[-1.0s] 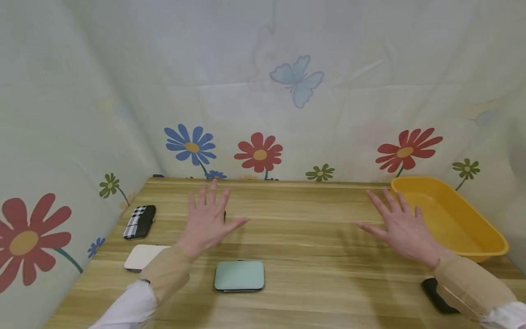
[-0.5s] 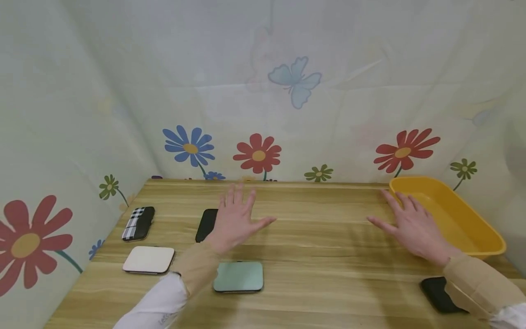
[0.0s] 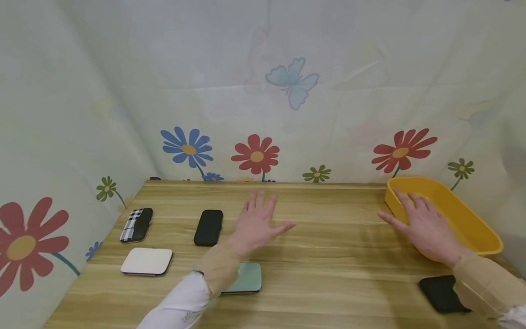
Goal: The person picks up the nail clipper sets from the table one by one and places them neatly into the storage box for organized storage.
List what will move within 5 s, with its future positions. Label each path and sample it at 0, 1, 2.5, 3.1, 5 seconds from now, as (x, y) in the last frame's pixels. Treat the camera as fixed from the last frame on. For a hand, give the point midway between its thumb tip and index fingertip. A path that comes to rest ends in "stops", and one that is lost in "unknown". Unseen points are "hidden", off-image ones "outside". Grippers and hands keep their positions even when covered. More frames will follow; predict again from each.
yellow plastic storage box: (445, 217) (445, 217) (445, 217) (445, 217) (432, 216)
left hand: (288, 207) (314, 210) (342, 221) (360, 223) (425, 237)
right hand: (388, 200) (428, 193) (468, 203) (474, 208) (469, 216)

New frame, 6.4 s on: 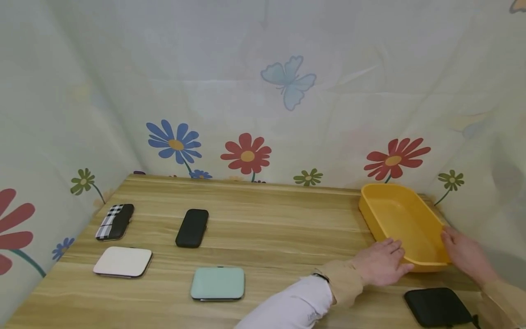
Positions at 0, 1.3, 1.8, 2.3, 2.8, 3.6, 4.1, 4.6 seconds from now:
yellow plastic storage box: (404, 228) (378, 225) (367, 225) (355, 223) (347, 223) (340, 221) (344, 224) (343, 224)
left hand: (408, 257) (391, 264) (386, 265) (380, 267) (371, 266) (362, 257) (321, 209) (312, 214)
right hand: (440, 227) (412, 221) (399, 217) (387, 212) (377, 210) (375, 207) (393, 222) (385, 237)

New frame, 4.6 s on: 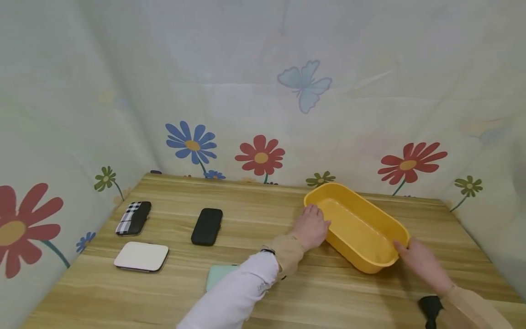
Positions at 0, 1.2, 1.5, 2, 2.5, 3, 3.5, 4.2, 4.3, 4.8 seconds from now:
yellow plastic storage box: (357, 228) (336, 225) (331, 224) (324, 225) (320, 225) (315, 226) (311, 227) (310, 228) stops
left hand: (325, 216) (309, 222) (305, 223) (302, 226) (299, 229) (295, 232) (293, 237) (290, 233) (287, 231) (278, 232)
right hand: (400, 241) (381, 231) (375, 229) (370, 225) (365, 223) (359, 220) (355, 216) (353, 214) stops

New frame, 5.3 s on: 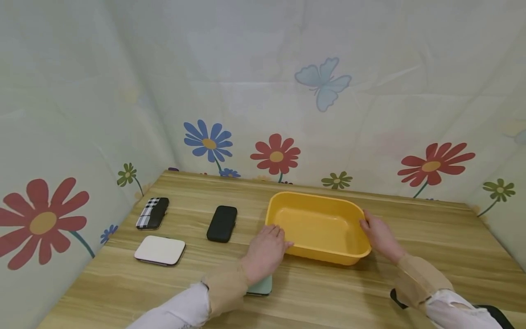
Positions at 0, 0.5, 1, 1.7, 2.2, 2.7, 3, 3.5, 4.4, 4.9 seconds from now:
left hand: (290, 235) (288, 236) (288, 236) (287, 234) (285, 229) (275, 230) (262, 236) (256, 253) (263, 267) (263, 265)

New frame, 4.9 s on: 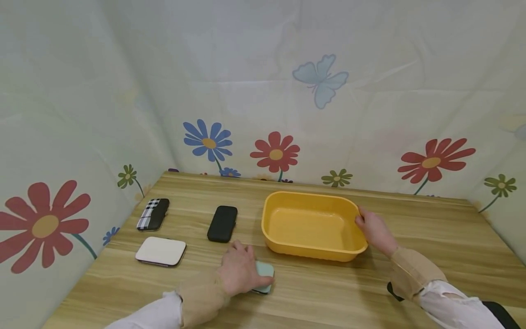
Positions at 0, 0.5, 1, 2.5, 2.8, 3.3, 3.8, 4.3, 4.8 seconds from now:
mint green nail clipper case: (255, 276) (257, 274) (254, 270) (248, 242) (250, 236) (251, 229) (253, 222) (265, 215) (272, 214)
left hand: (264, 264) (262, 267) (263, 267) (254, 243) (256, 237) (258, 230) (262, 225) (272, 220) (278, 218)

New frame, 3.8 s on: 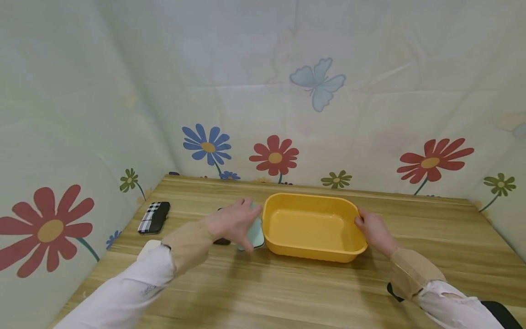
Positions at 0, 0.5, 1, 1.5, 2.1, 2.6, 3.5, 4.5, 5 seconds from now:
mint green nail clipper case: (251, 230) (262, 223) (268, 222) (276, 218) (288, 220) (291, 226) (284, 230) stops
left hand: (262, 229) (272, 224) (278, 221) (286, 218) (299, 219) (302, 224) (294, 228) stops

